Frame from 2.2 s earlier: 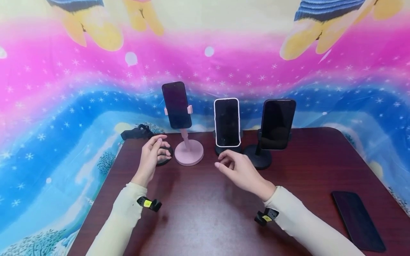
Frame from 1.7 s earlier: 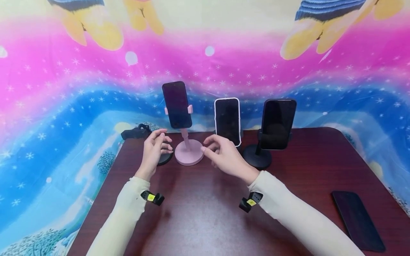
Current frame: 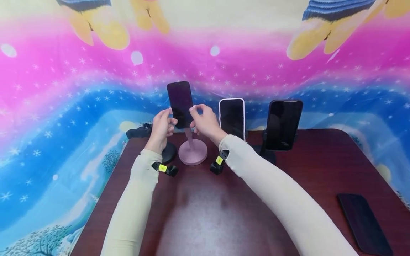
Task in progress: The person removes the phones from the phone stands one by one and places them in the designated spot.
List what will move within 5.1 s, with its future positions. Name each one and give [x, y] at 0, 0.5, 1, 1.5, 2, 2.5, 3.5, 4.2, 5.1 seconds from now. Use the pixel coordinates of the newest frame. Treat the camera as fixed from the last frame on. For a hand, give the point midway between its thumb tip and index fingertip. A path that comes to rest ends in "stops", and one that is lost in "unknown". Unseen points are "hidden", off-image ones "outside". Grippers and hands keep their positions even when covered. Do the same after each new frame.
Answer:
black smartphone: [181, 105] [182, 105] [181, 106] [180, 106] [180, 111] [181, 114] [199, 131] [214, 140] [226, 149]
pink phone stand: [189, 137] [189, 137] [189, 137] [188, 139] [188, 145] [189, 149] [202, 167] [212, 175] [225, 183]
left hand: [174, 110] [174, 109] [173, 109] [172, 110] [171, 117] [172, 122] [187, 138] [201, 147] [214, 156]
right hand: [193, 107] [194, 108] [194, 109] [194, 110] [196, 114] [198, 119] [215, 136] [231, 146] [243, 154]

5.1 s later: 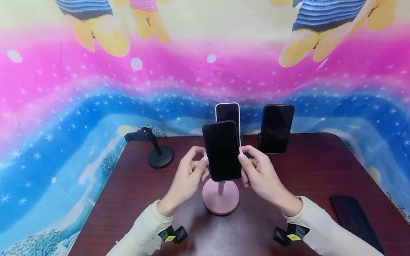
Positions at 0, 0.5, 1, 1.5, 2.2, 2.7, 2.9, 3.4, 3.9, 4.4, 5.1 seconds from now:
right hand: [239, 155] [241, 159] [238, 160] [237, 159] [241, 159] [239, 159] [239, 159] [240, 158] [238, 148] [233, 130] [221, 127]

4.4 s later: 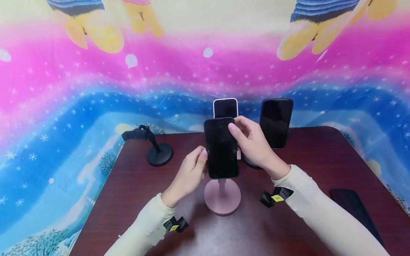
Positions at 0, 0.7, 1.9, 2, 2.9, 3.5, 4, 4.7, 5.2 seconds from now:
right hand: [230, 126] [218, 124] [218, 127] [219, 127] [219, 127] [220, 126] [220, 126] [220, 125] [220, 119]

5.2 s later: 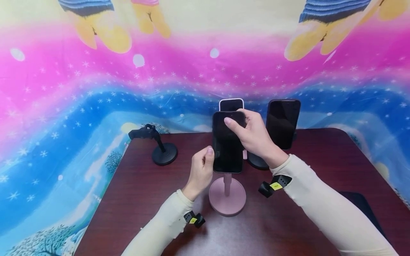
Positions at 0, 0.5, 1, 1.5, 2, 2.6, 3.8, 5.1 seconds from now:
black smartphone: [228, 142] [228, 139] [228, 137] [228, 135] [237, 124] [248, 108] [248, 115] [262, 120]
right hand: [227, 119] [227, 117] [226, 114] [226, 110] unknown

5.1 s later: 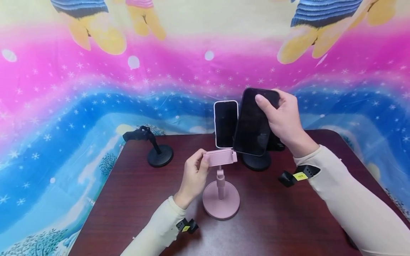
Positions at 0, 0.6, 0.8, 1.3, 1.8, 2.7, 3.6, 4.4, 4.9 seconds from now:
black smartphone: [256, 122] [258, 131] [259, 138] [259, 154] [258, 165] [265, 171] [272, 176] [274, 178] [276, 180]
pink phone stand: [221, 183] [221, 183] [220, 183] [220, 183] [220, 182] [215, 170] [191, 154] [187, 141] [185, 139]
left hand: [213, 158] [213, 161] [214, 162] [214, 161] [213, 157] [202, 152] [176, 130] [173, 116] [172, 114]
right hand: [257, 97] [260, 109] [260, 115] [260, 133] [260, 144] [267, 150] [273, 155] [276, 157] [275, 158]

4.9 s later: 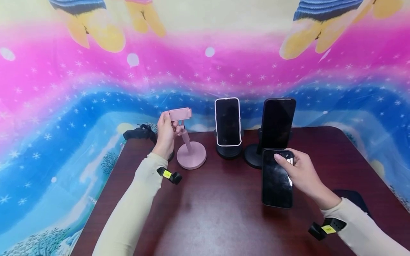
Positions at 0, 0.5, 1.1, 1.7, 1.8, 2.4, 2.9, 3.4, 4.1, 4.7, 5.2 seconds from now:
black smartphone: [278, 178] [278, 179] [281, 179] [290, 184] [292, 184] [310, 192] [325, 197] [329, 202] [329, 207] [331, 210] [333, 212]
right hand: [278, 156] [278, 157] [282, 159] [290, 163] [293, 164] [311, 171] [326, 169] [326, 177] [328, 189] stops

